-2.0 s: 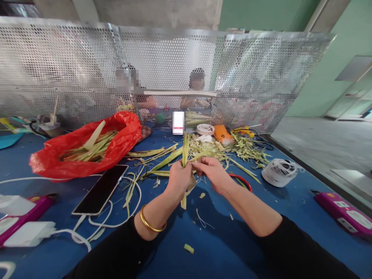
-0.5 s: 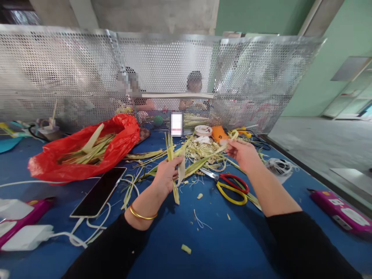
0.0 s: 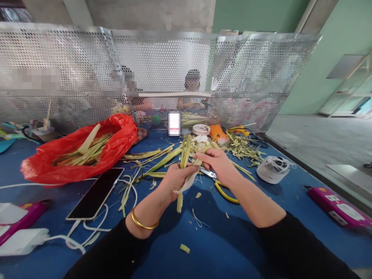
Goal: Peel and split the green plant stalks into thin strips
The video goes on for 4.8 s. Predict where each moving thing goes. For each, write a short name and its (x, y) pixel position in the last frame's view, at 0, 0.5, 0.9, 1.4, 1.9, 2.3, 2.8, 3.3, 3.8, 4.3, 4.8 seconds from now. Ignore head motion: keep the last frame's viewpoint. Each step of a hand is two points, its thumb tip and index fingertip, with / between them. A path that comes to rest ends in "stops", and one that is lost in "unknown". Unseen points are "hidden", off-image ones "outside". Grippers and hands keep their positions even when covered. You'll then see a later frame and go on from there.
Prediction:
bunch of pale green leaf strips: (184, 170) (191, 167) (182, 169) (188, 181) (188, 180) (169, 168) stops
left hand: (201, 167)/(196, 169) (205, 177)/(202, 178) (196, 161)/(195, 168) (197, 163)/(207, 172) (193, 155)/(194, 166) (170, 144)/(169, 149) (166, 145)/(170, 145) (167, 145)/(174, 144) (167, 145)/(173, 142) (166, 146)/(166, 148) (166, 149)/(162, 150)
right hand: (197, 153)/(196, 157) (223, 135)/(222, 139) (230, 132)/(228, 134) (193, 161)/(197, 164) (194, 154)/(193, 161) (179, 178)/(178, 189) (177, 180)/(178, 186) (176, 180)/(175, 190) (176, 181)/(176, 186) (178, 185)/(174, 183) (183, 184)/(168, 175)

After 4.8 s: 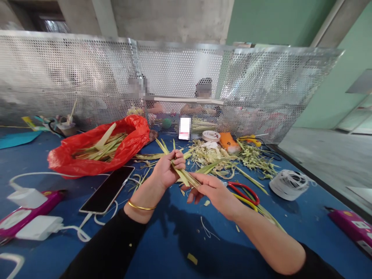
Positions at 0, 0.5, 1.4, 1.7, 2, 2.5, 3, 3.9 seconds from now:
bunch of pale green leaf strips: (180, 171) (179, 169) (182, 173) (187, 171) (196, 166) (196, 166) (192, 163) (183, 168)
left hand: (178, 152)/(176, 152) (177, 154)/(174, 153) (179, 152)/(181, 158) (186, 148)/(188, 156) (198, 159)/(205, 159) (197, 158)/(205, 156) (194, 157)/(197, 157) (183, 150)/(183, 151)
right hand: (195, 188)/(180, 177) (195, 188)/(179, 176) (197, 187)/(195, 181) (194, 185)/(194, 192) (199, 175)/(199, 183) (205, 172)/(207, 182) (197, 179)/(198, 180) (185, 194)/(189, 208)

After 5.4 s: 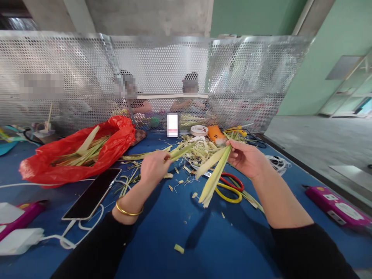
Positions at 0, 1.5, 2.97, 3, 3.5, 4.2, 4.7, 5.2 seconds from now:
bunch of pale green leaf strips: (214, 172) (186, 189) (177, 168) (177, 168) (183, 174) (177, 186) (179, 201) (190, 226)
white spool of thread: (276, 164) (276, 164) (271, 168) (270, 168) (272, 176) stops
broad green leaf: (178, 153) (162, 158) stops
left hand: (171, 161)/(171, 161) (204, 168)/(204, 180) (184, 162)/(185, 172) (184, 162)/(185, 172) (193, 171)/(192, 180) (192, 174)/(193, 182) (201, 177)/(203, 184) (220, 194)/(222, 202)
right hand: (229, 141)/(228, 144) (198, 162)/(195, 165) (259, 161)/(277, 160) (260, 162)/(276, 160) (247, 148)/(249, 148) (241, 150)/(246, 147) (238, 188)/(236, 191) (215, 225)/(209, 221)

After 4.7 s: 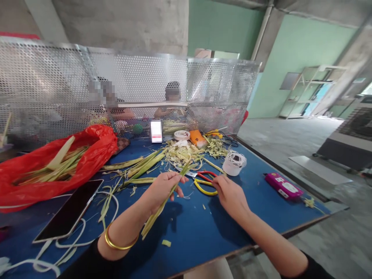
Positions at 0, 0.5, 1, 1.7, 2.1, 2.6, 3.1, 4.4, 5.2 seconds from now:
bunch of pale green leaf strips: (164, 201) (175, 221) (169, 207) (168, 209) (169, 206) (168, 206) (169, 207) (157, 201) (156, 198)
red and yellow handled scissors: (202, 181) (202, 181) (201, 182) (233, 199) (232, 200) (235, 203) (221, 190) (211, 204) (211, 204)
thin white thread piece: hidden hidden hidden hidden hidden hidden hidden (194, 161) (175, 173)
left hand: (182, 176)/(184, 183) (199, 189)/(201, 195) (185, 175)/(186, 180) (184, 176)/(184, 180) (183, 174)/(183, 178) (179, 172)/(180, 175) (181, 174)/(183, 177) (174, 166)/(176, 170) (169, 169)/(173, 171)
right hand: (215, 182)/(213, 185) (196, 216)/(192, 214) (210, 185)/(204, 176) (229, 199)/(223, 194) (227, 193)/(226, 200) (231, 190)/(231, 204) (212, 182)/(216, 190) (206, 156)/(205, 154) (180, 167)/(180, 170)

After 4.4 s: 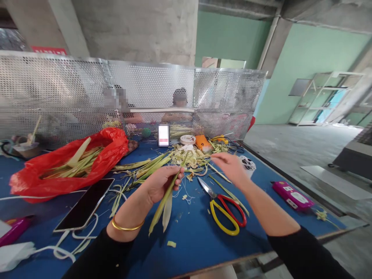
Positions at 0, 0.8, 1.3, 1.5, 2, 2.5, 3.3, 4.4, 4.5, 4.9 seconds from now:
bunch of pale green leaf strips: (165, 201) (163, 197) (168, 183) (169, 194) (163, 174) (166, 179) (169, 178) (174, 182) stops
thin white thread piece: (201, 164) (182, 175) (186, 175) (188, 181) (178, 178) (175, 184) (178, 184) (183, 181) stops
left hand: (181, 168)/(183, 172) (176, 171)/(180, 173) (180, 179)/(183, 185) (185, 191)/(188, 197) (170, 169)/(172, 178) (174, 174)/(176, 179) (179, 175)/(181, 179) (184, 178)/(185, 178) (184, 176)/(185, 178) (184, 175)/(184, 177)
right hand: (211, 160)/(211, 158) (187, 169)/(186, 173) (195, 166)/(192, 169) (193, 168)/(191, 173) (186, 181)/(184, 187) (180, 189)/(182, 197) (186, 174)/(189, 177) stops

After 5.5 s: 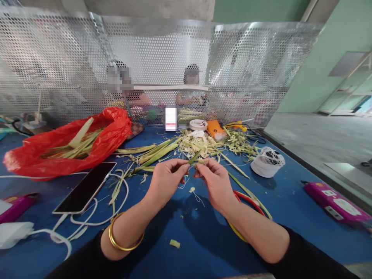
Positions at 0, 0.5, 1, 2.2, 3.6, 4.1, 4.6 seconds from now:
bunch of pale green leaf strips: (179, 171) (179, 174) (181, 175) (174, 172) (170, 175) (178, 181) (172, 172)
thin white thread piece: (187, 177) (189, 176) (189, 176) (181, 180) (184, 180) (197, 177) (183, 176)
left hand: (190, 165)/(191, 165) (190, 168)/(192, 169) (192, 169)/(192, 170) (187, 167)/(188, 163) (185, 167)/(189, 166) (195, 181)/(197, 186) (185, 164)/(185, 168)
right hand: (196, 164)/(197, 170) (197, 161)/(201, 167) (198, 163)/(203, 168) (189, 178)/(188, 186) (189, 194)/(192, 204) (204, 158)/(207, 165) (188, 184)/(191, 194)

